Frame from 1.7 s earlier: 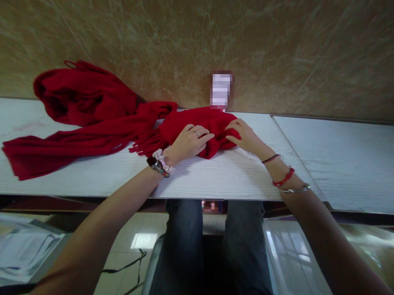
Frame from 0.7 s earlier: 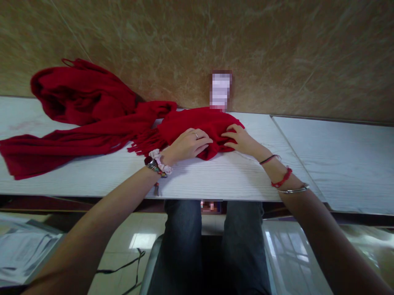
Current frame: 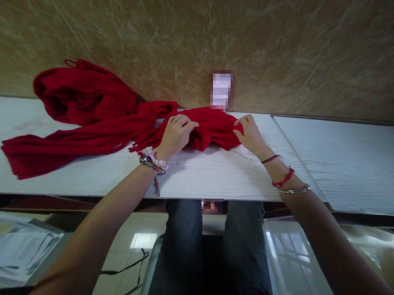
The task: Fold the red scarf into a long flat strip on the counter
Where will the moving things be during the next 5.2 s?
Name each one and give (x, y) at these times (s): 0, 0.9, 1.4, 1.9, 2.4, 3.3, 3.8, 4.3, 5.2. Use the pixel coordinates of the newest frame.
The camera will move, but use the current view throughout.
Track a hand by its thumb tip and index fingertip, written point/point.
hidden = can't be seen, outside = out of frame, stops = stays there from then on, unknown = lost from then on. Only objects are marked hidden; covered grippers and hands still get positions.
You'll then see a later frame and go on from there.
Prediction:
left hand: (193, 127)/(199, 127) (195, 126)/(200, 128) (192, 130)/(204, 128) (211, 146)/(213, 147) (186, 116)/(190, 116) (203, 140)/(204, 139) (196, 130)/(198, 132) (192, 129)/(196, 129) (189, 121)/(194, 120)
right hand: (233, 128)/(232, 126) (238, 122)/(233, 123) (230, 139)/(222, 132) (224, 139)/(222, 141) (242, 115)/(242, 118) (223, 142)/(221, 143) (231, 125)/(231, 129) (231, 131)/(226, 128) (234, 123)/(232, 126)

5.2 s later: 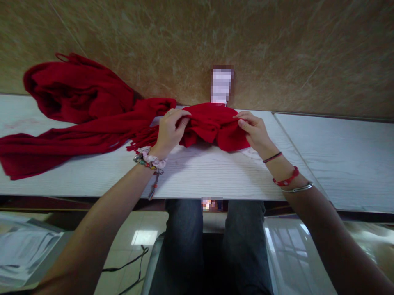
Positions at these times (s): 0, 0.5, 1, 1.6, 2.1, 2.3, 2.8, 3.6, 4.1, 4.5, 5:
red fringed scarf: (208, 126) (211, 127) (210, 126) (211, 131) (209, 129) (210, 129) (211, 130) (212, 130) stops
left hand: (189, 118)/(194, 118) (201, 138)/(209, 140) (205, 137)/(207, 138) (196, 129)/(205, 127) (208, 146)/(211, 141) (207, 141)/(209, 142) (190, 114)/(191, 116) (202, 136)/(211, 134) (207, 141)/(213, 141) (199, 128)/(201, 128) (201, 135)/(210, 134)
right hand: (235, 120)/(233, 124) (234, 132)/(223, 131) (222, 139)/(221, 142) (230, 129)/(228, 130) (223, 147)/(217, 143) (222, 143)/(220, 145) (236, 118)/(233, 118) (221, 137)/(218, 139) (221, 140)/(216, 142) (232, 125)/(227, 126) (233, 128)/(229, 128)

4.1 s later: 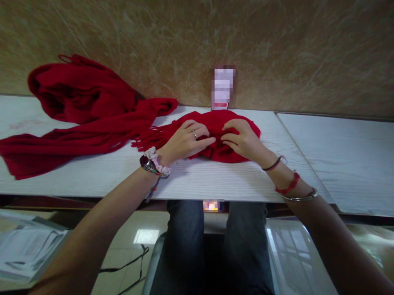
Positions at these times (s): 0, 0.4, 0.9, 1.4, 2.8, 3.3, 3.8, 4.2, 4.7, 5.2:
left hand: (208, 141)/(214, 142) (200, 128)/(202, 128) (203, 135)/(211, 135) (210, 146)/(210, 144) (206, 139)/(215, 138) (199, 128)/(201, 129) (194, 122)/(195, 124) (202, 134)/(206, 129) (203, 137)/(209, 138) (191, 129)/(198, 130)
right hand: (222, 140)/(217, 143) (233, 126)/(229, 127) (235, 128)/(231, 128) (223, 147)/(219, 140) (224, 147)/(221, 147) (235, 132)/(233, 135) (247, 124)/(239, 125) (226, 139)/(220, 128) (232, 132)/(225, 132) (237, 126)/(235, 127)

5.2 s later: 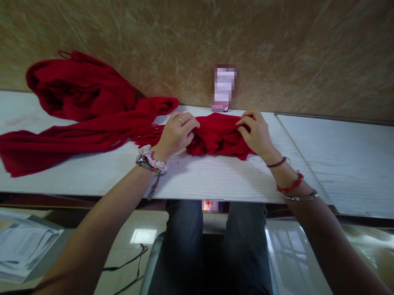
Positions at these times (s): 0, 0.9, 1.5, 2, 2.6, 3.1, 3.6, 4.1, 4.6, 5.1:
red fringed scarf: (215, 135) (215, 134) (218, 134) (216, 137) (213, 134) (218, 132) (215, 130) (221, 132) (217, 133) (216, 124)
left hand: (191, 129)/(198, 130) (184, 124)/(192, 121) (202, 139)/(213, 140) (195, 125)/(198, 126) (191, 125)/(197, 119) (206, 135)/(211, 130) (171, 106)/(174, 106) (204, 137)/(213, 125) (203, 131)/(211, 131) (138, 93)/(143, 96)
right hand: (238, 126)/(235, 128) (237, 124)/(236, 118) (233, 129)/(229, 131) (235, 124)/(235, 126) (227, 140)/(224, 143) (234, 129)/(231, 131) (257, 110)/(252, 114) (246, 122)/(242, 118) (234, 133)/(227, 133) (289, 102)/(288, 100)

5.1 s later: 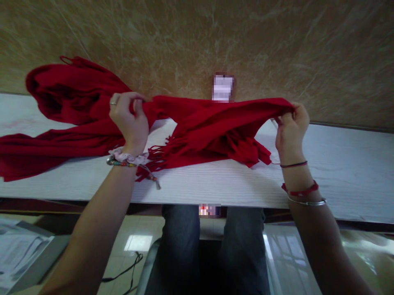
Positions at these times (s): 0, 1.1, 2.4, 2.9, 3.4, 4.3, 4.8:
red fringed scarf: (214, 129) (211, 138) (226, 135) (229, 140) (250, 122) (235, 131) (239, 138)
left hand: (138, 99)/(143, 102) (164, 112)/(171, 111) (177, 119)/(180, 104) (202, 146)/(201, 119) (183, 140)/(183, 120) (168, 123)/(172, 120) unknown
right hand: (285, 109)/(283, 107) (244, 129)/(242, 130) (280, 110)/(265, 114) (236, 137)/(235, 122) (290, 113)/(290, 105) (242, 140)/(236, 139) (256, 129)/(252, 121)

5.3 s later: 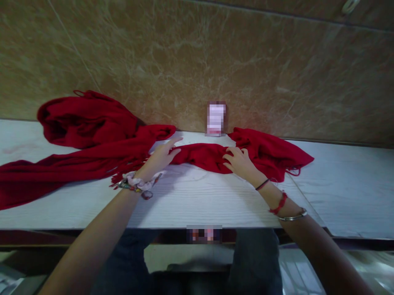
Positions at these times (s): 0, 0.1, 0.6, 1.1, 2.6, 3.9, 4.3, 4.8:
red fringed scarf: (233, 153) (232, 155) (228, 156) (234, 153) (251, 159) stops
left hand: (180, 150)/(182, 140) (177, 146)/(178, 135) (199, 164)/(202, 156) (173, 147)/(178, 141) (211, 183)/(215, 169) (204, 168)/(208, 156) (203, 169)/(208, 167) (197, 161)/(202, 159)
right hand: (224, 163)/(222, 161) (224, 163)/(222, 162) (237, 145)/(233, 148) (264, 135)/(261, 138) (241, 163)/(231, 160) (237, 148)/(235, 150) (256, 142)/(256, 144) (241, 158)/(240, 160)

